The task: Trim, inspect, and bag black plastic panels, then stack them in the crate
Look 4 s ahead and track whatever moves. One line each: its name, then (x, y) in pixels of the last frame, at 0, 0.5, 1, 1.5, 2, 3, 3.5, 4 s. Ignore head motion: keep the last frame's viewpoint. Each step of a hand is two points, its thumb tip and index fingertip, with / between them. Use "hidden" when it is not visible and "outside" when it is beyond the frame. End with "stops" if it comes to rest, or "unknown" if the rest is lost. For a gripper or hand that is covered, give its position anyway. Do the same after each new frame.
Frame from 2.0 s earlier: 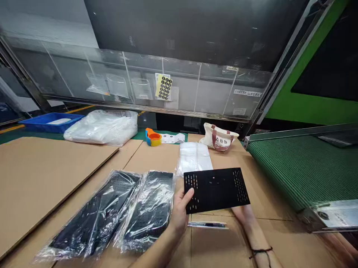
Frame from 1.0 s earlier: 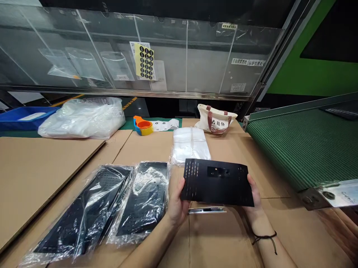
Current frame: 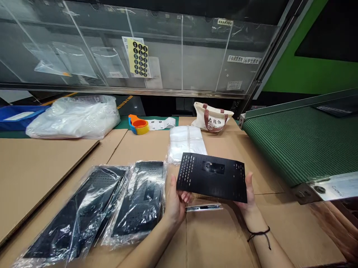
black perforated plastic panel: (212, 176) (210, 177) (209, 175) (208, 176) (207, 177) (207, 177) (206, 178) (204, 178)
left hand: (173, 170)/(180, 191) (174, 171)/(179, 193) (175, 175)/(177, 175) (179, 178)/(176, 168) (185, 179)/(176, 167) (185, 181)/(176, 168) (184, 179)/(175, 166) (176, 182)/(171, 166)
right hand: (248, 171)/(227, 169) (249, 173)/(224, 171) (243, 170)/(220, 169) (242, 171)/(222, 170) (242, 172)/(220, 171) (242, 171)/(222, 171) (241, 173)/(221, 171) (224, 177)/(229, 164)

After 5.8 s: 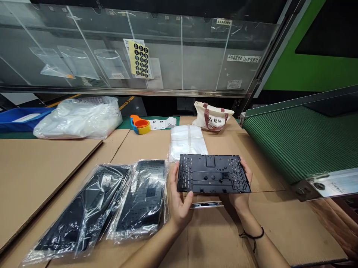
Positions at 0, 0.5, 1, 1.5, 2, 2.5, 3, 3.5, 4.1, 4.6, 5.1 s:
black perforated plastic panel: (213, 173) (213, 174) (211, 174) (200, 179) (229, 151) (229, 155) (230, 154) (220, 156) (223, 156) (224, 156) (210, 162)
right hand: (232, 173)/(241, 161) (232, 174)/(242, 161) (231, 175)/(239, 162) (227, 180)/(218, 175) (233, 168)/(232, 166) (235, 167)/(234, 164) (237, 166)/(235, 163) (228, 171)/(226, 166) (228, 170)/(225, 166) (227, 171)/(224, 167) (218, 181)/(218, 186)

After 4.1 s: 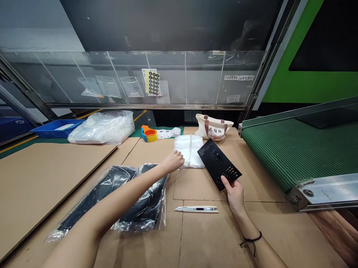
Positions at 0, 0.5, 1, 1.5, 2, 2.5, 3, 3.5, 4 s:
black perforated plastic panel: (219, 163) (220, 163) (206, 167) (204, 169) (215, 169) (204, 194) (196, 199) (210, 187) (136, 188)
clear plastic bag: hidden hidden (187, 152) (186, 150) (185, 152) (182, 160) (180, 174) (207, 189) (136, 191)
left hand: (180, 161)/(180, 164) (186, 157)/(185, 156) (187, 155)/(185, 155) (182, 136)/(181, 138) (180, 152)/(174, 159) (188, 170)/(185, 176) (191, 191)/(191, 192) (194, 233)/(198, 225) (113, 230)/(127, 226)
right hand: (222, 176)/(221, 173) (221, 177)/(221, 174) (212, 186)/(213, 191) (209, 184)/(209, 188) (229, 182)/(225, 180) (207, 218)/(209, 213) (198, 229)/(200, 221) (200, 219)/(201, 215) (129, 221)/(120, 204)

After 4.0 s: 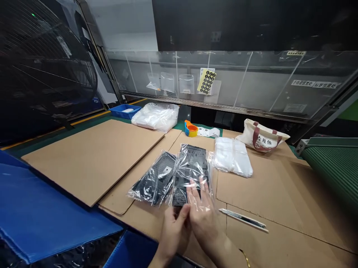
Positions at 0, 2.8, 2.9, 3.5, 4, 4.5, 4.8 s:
black perforated plastic panel: (191, 175) (176, 179) stops
silver utility knife: (243, 219) (246, 206) (254, 202) (250, 192) (246, 196) (246, 192) (244, 195)
clear plastic bag: (191, 177) (176, 182) stops
left hand: (191, 205)/(191, 205) (219, 204)/(227, 210) (219, 204)/(227, 210) (221, 207)/(227, 211) (221, 207)/(227, 213) (221, 206)/(228, 212) (219, 207)/(227, 212)
right hand: (191, 202)/(186, 185) (252, 212)/(250, 215) (257, 209)/(253, 212) (261, 202)/(248, 188) (258, 205)/(245, 192) (259, 202)/(246, 189) (257, 204)/(243, 191)

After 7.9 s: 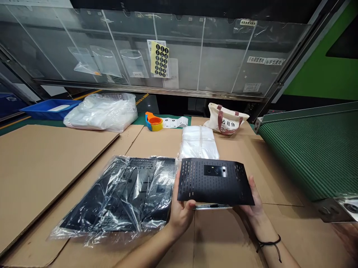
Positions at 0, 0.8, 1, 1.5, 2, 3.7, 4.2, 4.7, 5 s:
black perforated plastic panel: (215, 181) (214, 179) (213, 179) (216, 184) (216, 179) (215, 179) (211, 179) (218, 174) (239, 155)
left hand: (190, 200)/(179, 171) (186, 185)/(180, 170) (186, 184)/(180, 169) (191, 192)/(178, 171) (190, 192)/(172, 171) unknown
right hand: (250, 174)/(230, 176) (257, 181)/(230, 178) (246, 180)/(231, 178) (238, 182)/(245, 169) (236, 185)/(251, 171) (235, 183)/(247, 167) (231, 188)/(247, 170) (239, 182)/(234, 180) (248, 172)/(245, 170)

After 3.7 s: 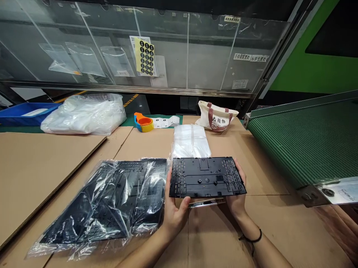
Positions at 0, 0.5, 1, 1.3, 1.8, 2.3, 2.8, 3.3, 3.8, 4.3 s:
black perforated plastic panel: (206, 176) (202, 177) (210, 171) (230, 151) (223, 157) (223, 159) (221, 159) (214, 163) (216, 162) (212, 163)
right hand: (226, 179)/(237, 162) (222, 184)/(236, 165) (230, 177)/(225, 176) (238, 167)/(236, 165) (231, 170)/(230, 170) (231, 170)/(228, 170) (230, 174)/(227, 170) (222, 177)/(219, 176) (224, 179)/(220, 176) (222, 176)/(218, 178)

